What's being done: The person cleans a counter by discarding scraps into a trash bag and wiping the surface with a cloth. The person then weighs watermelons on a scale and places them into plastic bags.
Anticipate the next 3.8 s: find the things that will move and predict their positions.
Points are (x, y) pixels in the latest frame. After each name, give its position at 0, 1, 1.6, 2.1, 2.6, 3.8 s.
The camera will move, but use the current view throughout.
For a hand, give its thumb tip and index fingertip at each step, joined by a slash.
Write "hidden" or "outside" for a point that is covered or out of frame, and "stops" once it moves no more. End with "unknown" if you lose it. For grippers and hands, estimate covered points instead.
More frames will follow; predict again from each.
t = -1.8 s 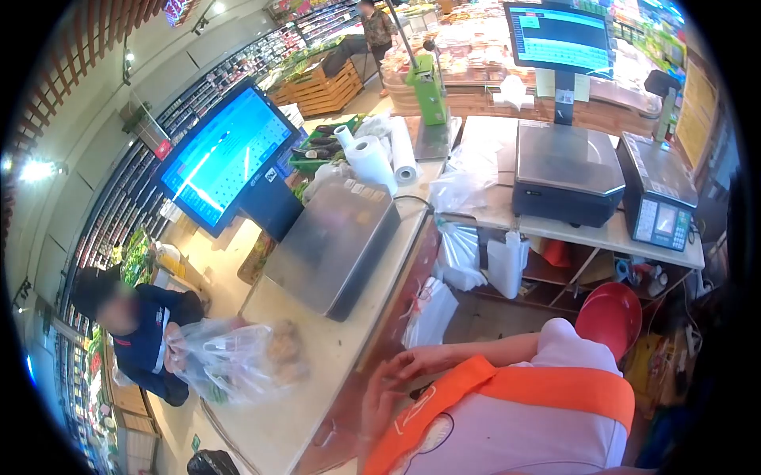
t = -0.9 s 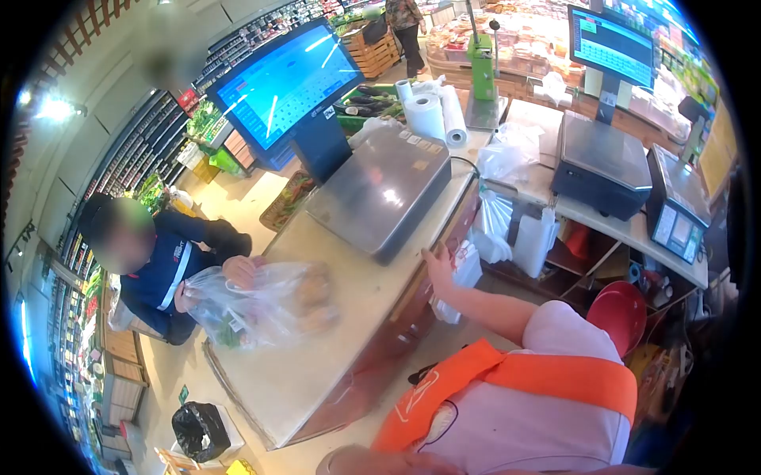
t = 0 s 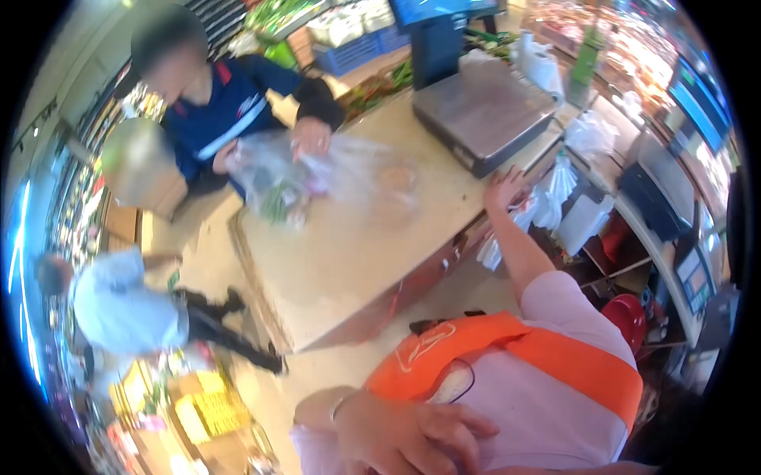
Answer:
left hand: outside outside (268, 301)/(265, 298) (274, 316)/(263, 317) stops

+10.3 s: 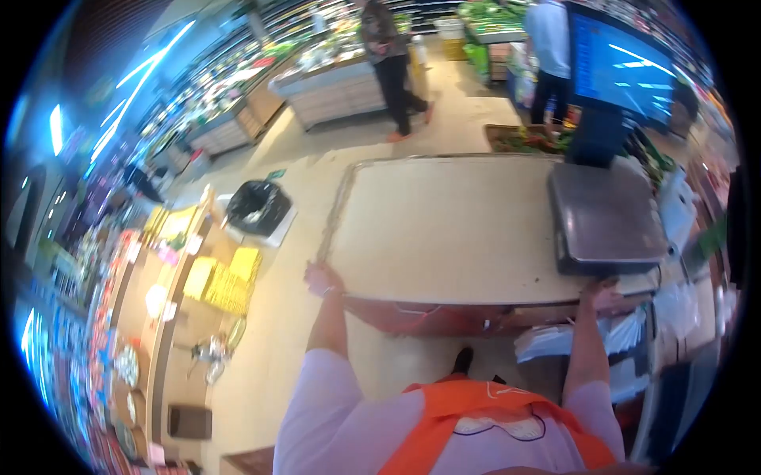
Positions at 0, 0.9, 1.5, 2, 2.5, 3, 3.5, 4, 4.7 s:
left hand: (319, 261)/(310, 264) (321, 261)/(309, 264) (321, 260)/(309, 264) (320, 261)/(308, 263) (321, 259)/(308, 263) (322, 259)/(310, 263) (318, 257)/(305, 257) (329, 198)/(320, 199) (331, 191)/(338, 205)

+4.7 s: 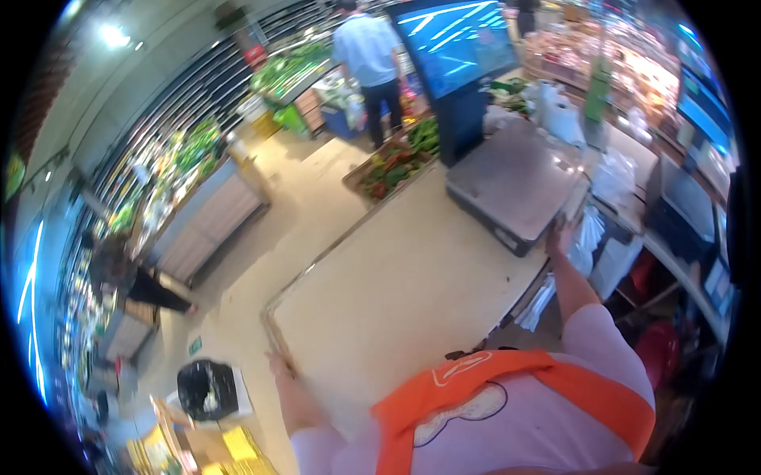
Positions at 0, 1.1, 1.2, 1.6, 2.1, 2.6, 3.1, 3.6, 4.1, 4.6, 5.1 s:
large green watermelon with a yellow patch: hidden hidden hidden hidden hidden hidden (328, 74) (328, 74) (328, 74) (328, 74) (348, 245)
left hand: (265, 350)/(281, 355) (273, 355)/(264, 349) (282, 348)/(271, 342) (349, 341)/(332, 337) (425, 336)/(407, 334) (431, 329)/(417, 325) (434, 328)/(429, 321) (419, 332)/(422, 322) (333, 361)/(340, 346) (331, 344)/(341, 327) (363, 302)/(375, 282)
right hand: (555, 222)/(564, 214) (554, 227)/(563, 217) (554, 225)/(564, 217) (559, 226)/(569, 217) (575, 257)/(573, 250) (595, 210)/(592, 205) (550, 187)/(545, 176) (466, 224)/(454, 221) (442, 230)/(433, 237) (342, 195)/(335, 203) (303, 220)/(305, 218)

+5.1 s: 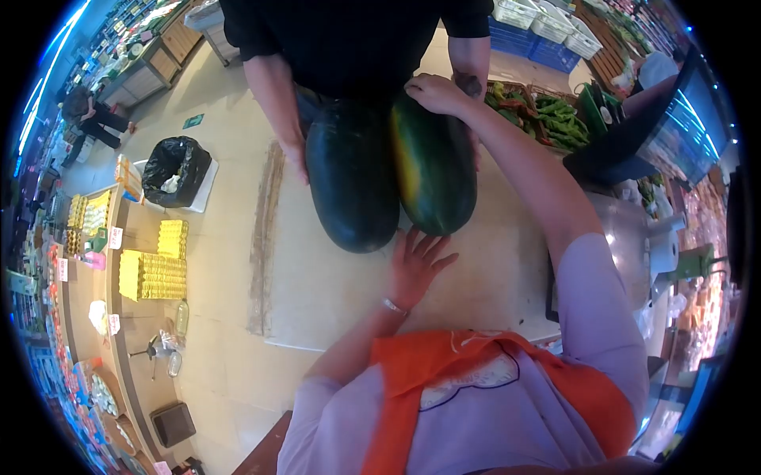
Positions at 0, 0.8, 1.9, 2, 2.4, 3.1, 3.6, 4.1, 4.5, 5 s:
large green watermelon with a yellow patch: (434, 162) (456, 255) (606, 291) (619, 289) (637, 273) (654, 282) (644, 302) (635, 259) (631, 255) (627, 244)
left hand: (400, 235)/(427, 222) (399, 289)/(446, 294) (540, 283)/(533, 269) (583, 274)/(571, 268) (631, 252)/(612, 254) (638, 286)/(640, 240) (633, 316)/(651, 271) (620, 282)/(622, 240) (621, 281)/(628, 241) (615, 269)/(619, 226)
right hand: (407, 90)/(408, 89) (426, 167)/(434, 157) (651, 250)/(641, 243) (660, 259)/(650, 253) (667, 255)/(659, 254) (680, 288)/(675, 271) (660, 320)/(665, 300) (673, 263)/(669, 250) (670, 264)/(669, 246) (669, 273)/(668, 252)

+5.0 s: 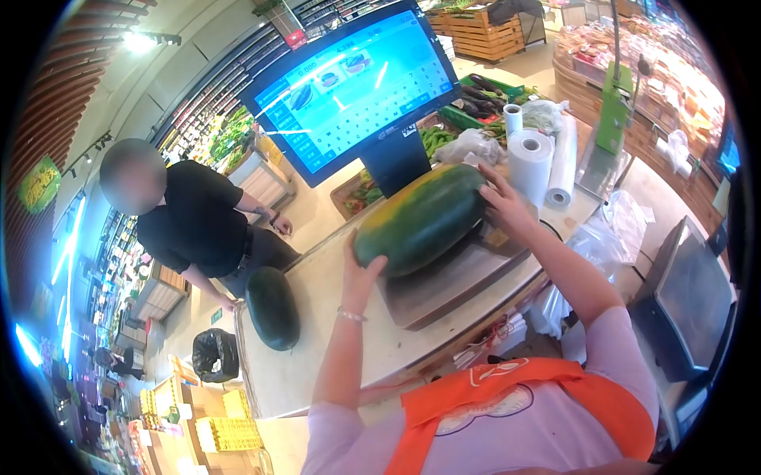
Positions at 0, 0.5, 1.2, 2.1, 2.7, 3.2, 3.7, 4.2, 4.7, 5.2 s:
translucent white plastic bag: hidden hidden hidden (504, 342) (476, 350) (495, 371) (501, 379) (527, 318) (430, 326) (426, 190)
left hand: (381, 260)/(355, 231) (365, 248)/(340, 221) (362, 166)/(339, 134) (423, 391)/(429, 382) (453, 383)/(455, 360) (497, 363)/(487, 364) (507, 329)/(504, 336) (435, 321)/(426, 306) (319, 298)/(338, 292) (353, 210)/(361, 205)
right hand: (484, 188)/(480, 170) (489, 187)/(490, 165) (525, 353)/(522, 355) (515, 352)/(514, 343) (493, 386)/(496, 361) (512, 364)/(502, 352) (525, 342)/(526, 338) (584, 277)/(583, 273) (545, 292)/(531, 281) (481, 203)/(476, 196)

